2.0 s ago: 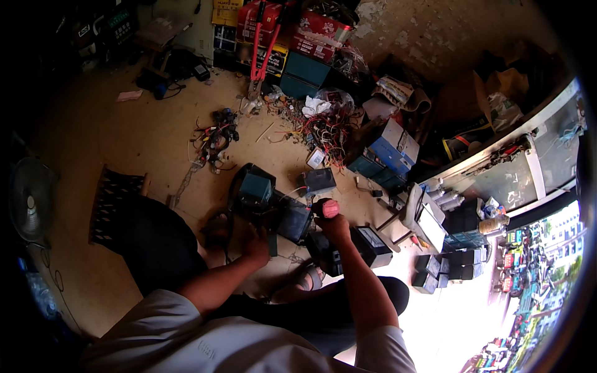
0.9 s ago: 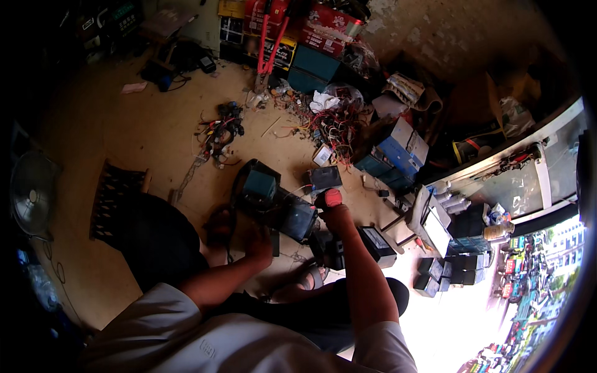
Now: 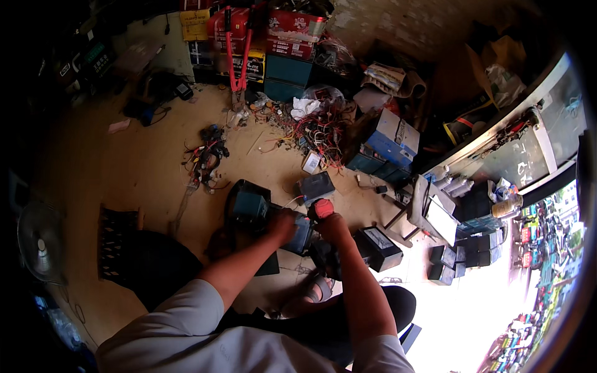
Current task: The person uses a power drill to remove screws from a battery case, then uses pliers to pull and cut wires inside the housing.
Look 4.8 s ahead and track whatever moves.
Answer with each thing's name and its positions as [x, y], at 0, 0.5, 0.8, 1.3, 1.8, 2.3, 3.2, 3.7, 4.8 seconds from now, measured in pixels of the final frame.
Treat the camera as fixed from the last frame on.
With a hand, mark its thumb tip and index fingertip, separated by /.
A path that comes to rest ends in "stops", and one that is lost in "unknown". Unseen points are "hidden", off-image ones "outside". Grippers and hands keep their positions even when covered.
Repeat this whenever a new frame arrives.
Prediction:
red and black cordless drill: [321, 210] [328, 223] [336, 216] [319, 217] [319, 217] [319, 220] [318, 213] [316, 213] [340, 202]
left hand: [296, 226]/[295, 218] [311, 223]/[311, 224] [308, 221]/[307, 221] [285, 221]/[288, 220] [288, 218]/[292, 214] [295, 221]/[295, 216] [298, 222]/[296, 213] [298, 222]/[295, 213] [290, 208]/[292, 210]
right hand: [314, 227]/[319, 222] [321, 238]/[328, 234] [329, 230]/[335, 227] [312, 233]/[319, 225] [313, 233]/[318, 224] [315, 235]/[319, 225] [312, 230]/[311, 220] [311, 228]/[314, 222] [329, 217]/[333, 215]

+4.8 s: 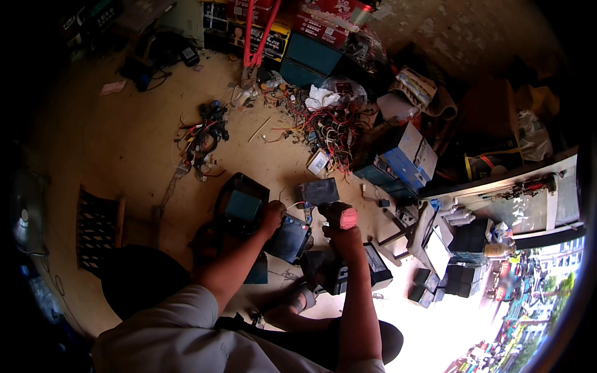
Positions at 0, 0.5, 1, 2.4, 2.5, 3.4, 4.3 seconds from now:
red and black cordless drill: [340, 216] [330, 214] [330, 214] [331, 207] [329, 206] [327, 206] [322, 188]
short white wire: [293, 205] [294, 204] [294, 204] [302, 194] [303, 195] [291, 186] [293, 181]
small pliers: [282, 211] [283, 210] [283, 208] hidden hidden hidden [297, 188]
left hand: [283, 208]/[285, 210] [286, 206]/[290, 205] [281, 204]/[286, 202] [303, 209]/[303, 201] [304, 208]/[302, 201] [294, 193]/[289, 192] [296, 193]/[297, 183]
right hand: [326, 231]/[330, 229] [316, 230]/[315, 228] [316, 230]/[315, 229] [319, 221]/[324, 226] [317, 221]/[324, 227] [313, 216]/[319, 220] [315, 202]/[317, 200]

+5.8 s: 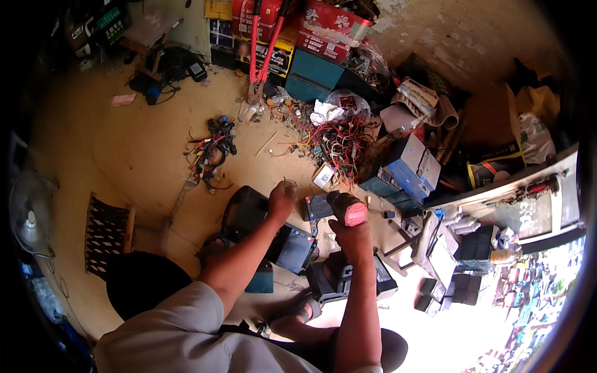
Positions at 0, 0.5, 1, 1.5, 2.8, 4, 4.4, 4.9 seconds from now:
red and black cordless drill: [348, 210] [327, 260] [291, 289] [299, 276] [309, 268] [310, 261] [340, 286] [392, 305]
short white wire: [289, 182] [248, 240] [240, 233] [233, 220] [205, 171] hidden hidden hidden
small pliers: [289, 189] [241, 225] [233, 211] [233, 214] [204, 171] hidden hidden hidden
left hand: [294, 189]/[296, 189] [245, 218]/[244, 222] [226, 202]/[228, 205] [230, 214]/[231, 211] [205, 176]/[206, 178] [251, 256]/[240, 245] [262, 232]/[265, 213] [248, 239]/[263, 218]
right hand: [332, 224]/[339, 222] [309, 273]/[319, 266] [286, 297]/[295, 290] [288, 287]/[299, 279] [294, 277]/[307, 272] [295, 270]/[308, 266] [317, 299]/[332, 287] [374, 316]/[389, 301]

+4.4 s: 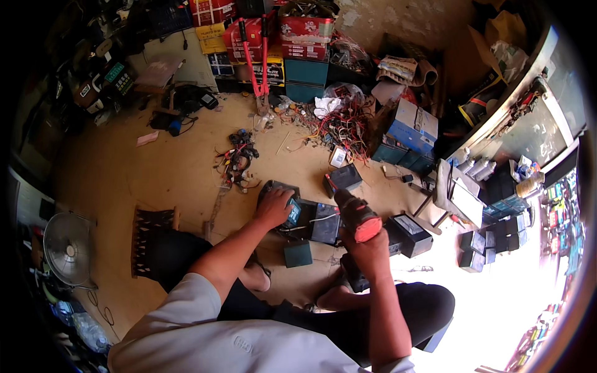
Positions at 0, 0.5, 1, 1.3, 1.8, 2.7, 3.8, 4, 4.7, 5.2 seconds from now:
red and black cordless drill: [360, 218] [402, 207] [401, 222] [409, 218] [403, 221] [386, 225] [359, 232] [351, 231] [322, 208] [323, 213]
teal and black battery: [287, 211] [292, 211] [292, 212] [296, 201] [284, 207] [291, 210] stops
left hand: [292, 209]/[291, 192] [282, 223]/[292, 202] [283, 223]/[291, 209] [282, 219]/[288, 186] [278, 205]/[276, 205] [284, 209]/[273, 214] [283, 244]/[296, 247] [284, 243]/[295, 247] [288, 224]/[289, 215] [286, 220]/[291, 216]
right hand: [343, 233]/[354, 222] [389, 220]/[398, 204] [390, 241]/[405, 215] [399, 232]/[409, 213] [395, 232]/[403, 218] [378, 235]/[384, 224] [351, 240]/[355, 229] [344, 244]/[349, 231] [315, 226]/[323, 221] [316, 227]/[322, 226]

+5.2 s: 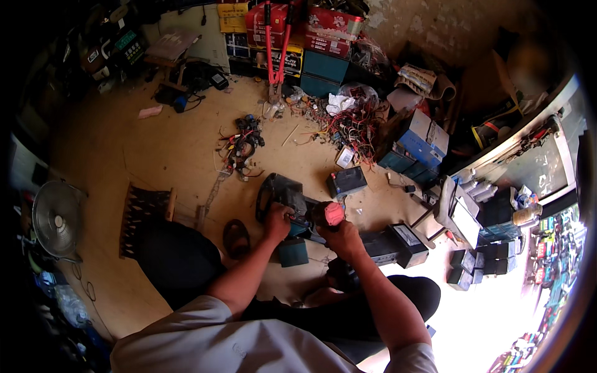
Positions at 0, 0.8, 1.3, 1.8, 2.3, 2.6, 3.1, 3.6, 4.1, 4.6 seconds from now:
red and black cordless drill: [328, 214] [330, 208] [334, 196] [333, 196] [331, 191] [330, 193] [337, 195] [342, 206] stops
left hand: [286, 215]/[291, 212] [294, 220]/[292, 214] [295, 220]/[292, 214] [295, 221]/[292, 214] [295, 220]/[293, 214] [294, 220]/[292, 214] [294, 220]/[293, 214] [299, 212]/[296, 207] stops
right hand: [320, 228]/[325, 228] [321, 220]/[323, 222] [326, 208]/[328, 213] [327, 208]/[329, 214] [324, 206]/[326, 210] [324, 208]/[325, 210] [331, 211]/[331, 212] [335, 220]/[337, 223] stops

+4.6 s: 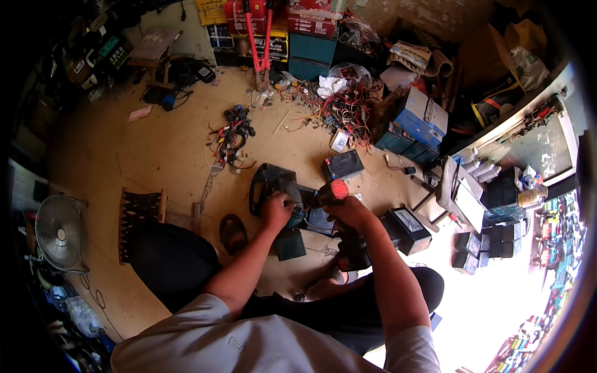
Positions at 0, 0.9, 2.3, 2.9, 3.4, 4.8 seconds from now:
red and black cordless drill: [332, 193] [336, 187] [375, 176] [414, 171] [438, 168] [338, 191]
left hand: [293, 204]/[290, 200] [294, 206]/[291, 201] [292, 207]/[288, 203] [305, 197]/[301, 192] [266, 264]/[258, 265] [287, 205]/[290, 202]
right hand: [326, 209]/[328, 212] [331, 201]/[334, 205] [371, 199]/[375, 194] [403, 189]/[403, 184] [423, 186]/[422, 174] [321, 206]/[327, 195]

